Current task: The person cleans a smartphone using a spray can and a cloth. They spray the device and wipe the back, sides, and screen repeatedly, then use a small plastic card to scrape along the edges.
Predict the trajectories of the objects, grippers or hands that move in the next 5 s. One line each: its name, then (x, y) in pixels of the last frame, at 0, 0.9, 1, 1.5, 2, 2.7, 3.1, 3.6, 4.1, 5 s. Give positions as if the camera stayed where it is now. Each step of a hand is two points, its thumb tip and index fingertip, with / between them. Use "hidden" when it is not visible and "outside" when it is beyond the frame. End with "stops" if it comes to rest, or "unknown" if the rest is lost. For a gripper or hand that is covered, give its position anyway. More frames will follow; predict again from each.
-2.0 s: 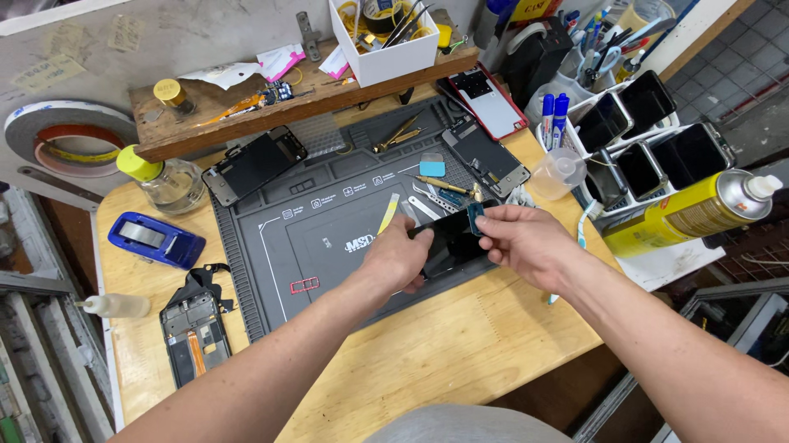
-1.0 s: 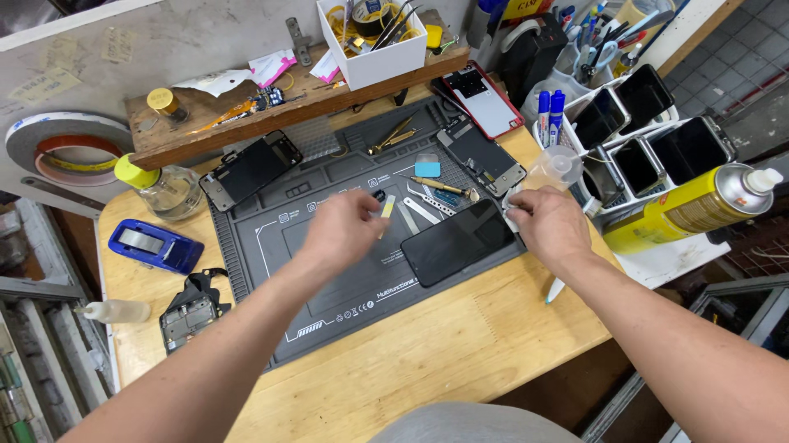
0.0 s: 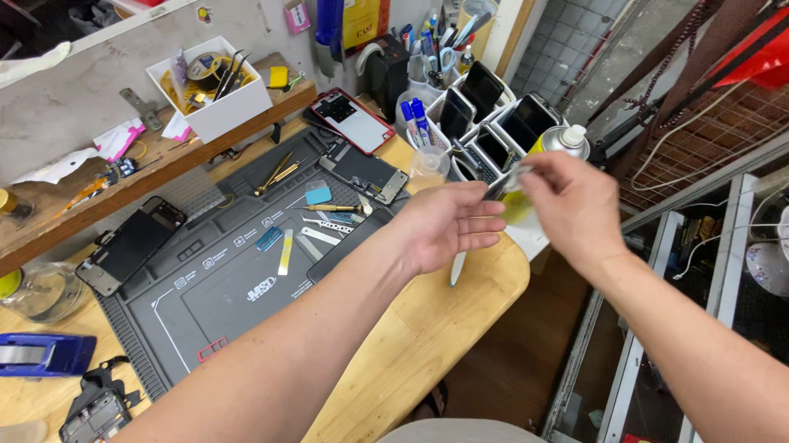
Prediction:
dark Oppo smartphone: (351, 247) (351, 247) (351, 247) (356, 258) (344, 255) (340, 260) (341, 259) (344, 257) (352, 251) (351, 253)
small white cleaning cloth: (512, 182) (586, 137) (588, 139) (451, 179) (302, 285) (323, 247) (352, 238) (340, 265) (302, 291) (296, 284)
left hand: (476, 192)/(488, 192) (424, 241)/(425, 243) (394, 245)/(396, 247) (341, 309)/(296, 258) (337, 314)/(299, 266) (335, 315)/(301, 267) (333, 315)/(300, 263) (335, 314)/(302, 262) (339, 312)/(286, 242) (339, 315)/(287, 243)
right hand: (524, 176)/(525, 164) (585, 136)/(583, 129) (584, 135)/(584, 131) (456, 179)/(458, 166) (326, 272)/(323, 268) (333, 251)/(327, 247) (365, 238)/(360, 232) (362, 258)/(352, 253) (327, 270)/(317, 268) (315, 272)/(309, 267)

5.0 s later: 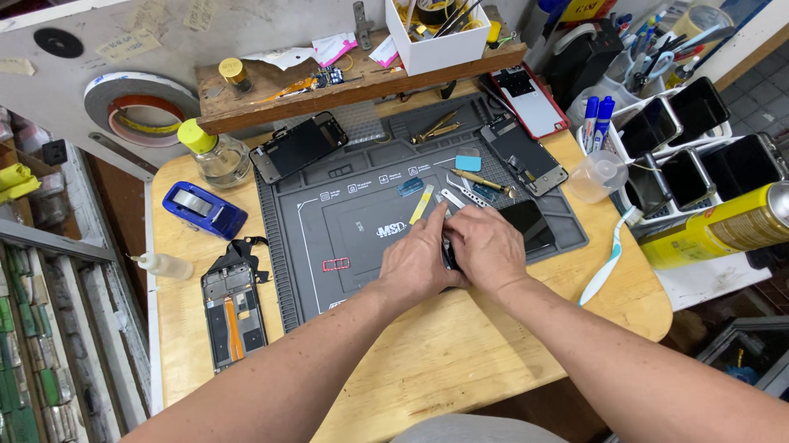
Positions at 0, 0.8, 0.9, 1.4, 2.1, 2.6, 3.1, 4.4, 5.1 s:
small white cleaning cloth: (448, 244) (447, 252) (484, 222) (467, 261) (456, 234) (473, 221) (478, 256) (565, 200) (535, 227)
left hand: (466, 288)/(440, 199) (464, 274)/(440, 229) (466, 286)/(438, 230) (468, 286)/(441, 228) (470, 287)/(442, 230) (470, 288)/(440, 234) (470, 287)/(441, 233) (469, 237)/(456, 222) (473, 236)/(470, 228)
right hand: (455, 237)/(450, 230) (454, 242)/(452, 236) (487, 219)/(485, 216) (479, 259)/(475, 252) (466, 226)/(464, 223) (480, 214)/(483, 215) (486, 264)/(480, 257) (574, 198)/(577, 191) (535, 230)/(534, 218)

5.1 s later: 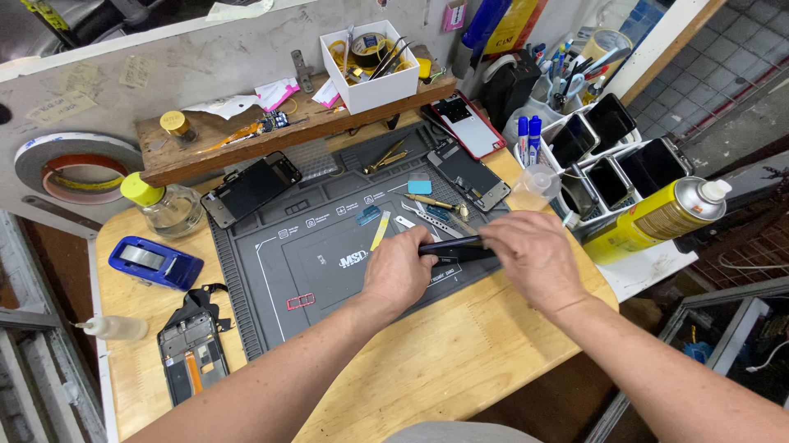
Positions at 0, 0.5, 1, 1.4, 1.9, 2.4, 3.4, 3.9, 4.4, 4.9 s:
dark Oppo smartphone: (466, 247) (470, 234) (449, 233) (433, 190) (467, 209) (491, 210) (509, 212) (475, 156) (456, 167) (448, 168)
small white cleaning cloth: (487, 241) (525, 196) (488, 174) (515, 122) (539, 133) (576, 109) (549, 122) (463, 207) (478, 202) (589, 161)
left hand: (433, 258)/(429, 250) (434, 254)/(437, 250) (448, 204)/(455, 200) (437, 141)/(456, 183) (487, 151)/(493, 192) (512, 142)/(528, 208) (512, 112)/(577, 152) (452, 110)/(500, 132) (428, 141)/(480, 141) (417, 151)/(474, 134)
right hand: (487, 245)/(485, 233) (540, 192)/(532, 183) (494, 175)/(486, 171) (532, 135)/(521, 123) (508, 121)/(506, 106) (597, 126)/(590, 114) (534, 123)/(538, 108) (512, 206)/(503, 184) (495, 211)/(504, 193) (598, 170)/(600, 151)

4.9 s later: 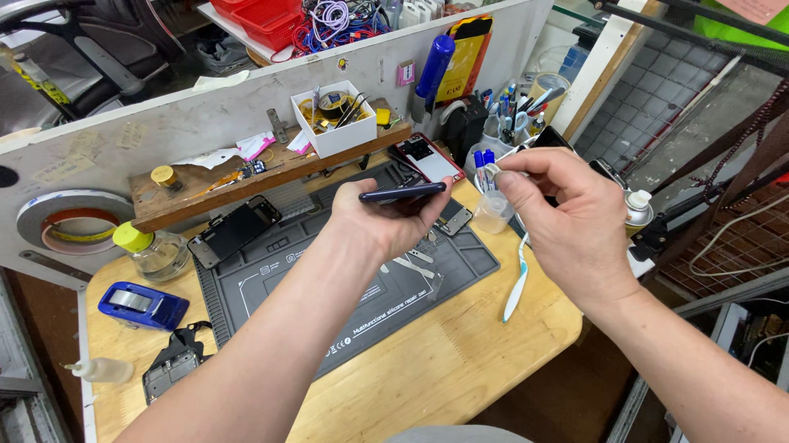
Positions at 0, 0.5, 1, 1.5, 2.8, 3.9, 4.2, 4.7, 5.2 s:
dark Oppo smartphone: (403, 194) (403, 192) (410, 211) (424, 220) (426, 174) (428, 184) (426, 187) stops
small white cleaning cloth: (493, 174) (460, 186) (420, 195) (483, 161) (460, 204) (467, 211) (463, 214) (461, 219) (453, 186)
left hand: (375, 182)/(422, 164) (374, 170)/(414, 167) (416, 164)/(438, 174) (442, 185)/(466, 221) (412, 132)/(425, 139) (410, 147)/(415, 150) (408, 152)/(415, 154) (409, 151)/(414, 156) (402, 158)/(431, 179)
right hand: (501, 180)/(500, 165) (470, 190)/(471, 176) (438, 197)/(438, 175) (474, 154)/(469, 138) (464, 194)/(457, 196) (462, 204)/(469, 206) (462, 211)/(465, 210) (458, 214)/(463, 208) (464, 194)/(461, 185)

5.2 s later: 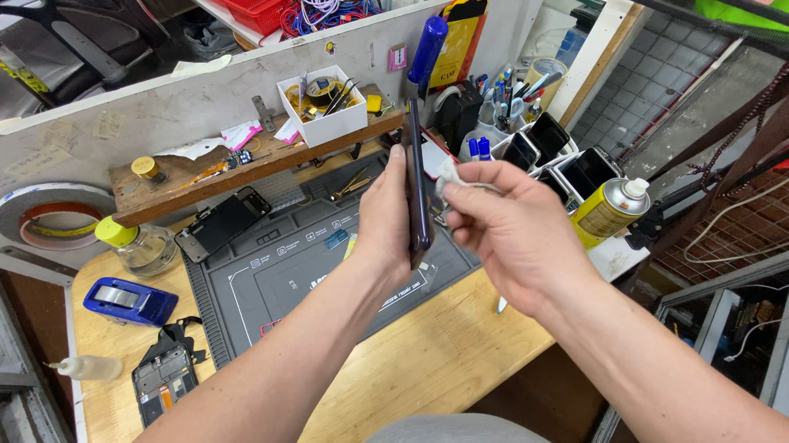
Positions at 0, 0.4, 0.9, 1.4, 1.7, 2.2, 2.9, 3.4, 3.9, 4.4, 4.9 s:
dark Oppo smartphone: (418, 182) (434, 186) (471, 139) (426, 183) (431, 187) (414, 253) (444, 193) (414, 208) (433, 215) (444, 233) (446, 243)
small white cleaning cloth: (448, 178) (430, 197) (496, 222) (458, 155) (405, 220) (433, 225) (426, 225) (435, 216) stops
left hand: (394, 149)/(424, 171) (427, 152)/(448, 188) (453, 113)/(490, 143) (424, 147)/(442, 186) (431, 162)/(443, 200) (413, 229)/(424, 235) (438, 260)/(444, 210) (399, 258)/(410, 200) (380, 171)/(383, 184) (426, 173)/(421, 177) (431, 190)/(420, 191)
right hand: (458, 187)/(455, 177) (438, 190)/(422, 176) (489, 212)/(475, 198) (480, 159)/(472, 143) (421, 211)/(416, 196) (442, 223)/(441, 213) (433, 221)/(423, 206) (466, 189)/(465, 183) (456, 227)/(462, 219) (452, 216)/(427, 218) (457, 223)/(427, 236)

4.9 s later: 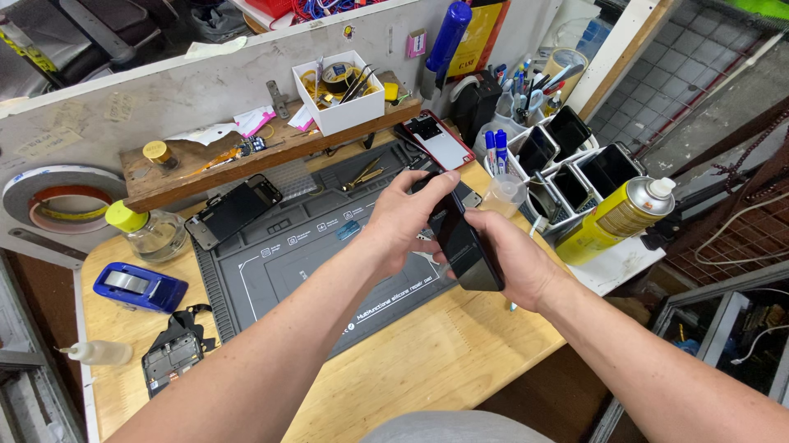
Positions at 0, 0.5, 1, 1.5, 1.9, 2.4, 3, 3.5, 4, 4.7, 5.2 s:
dark Oppo smartphone: (462, 235) (442, 256) stops
left hand: (451, 179)/(437, 180) (420, 225)/(421, 231) (412, 223)/(420, 237) stops
right hand: (475, 215)/(443, 227) (443, 232)/(431, 257) (442, 233)/(431, 257) (442, 231)/(430, 256) stops

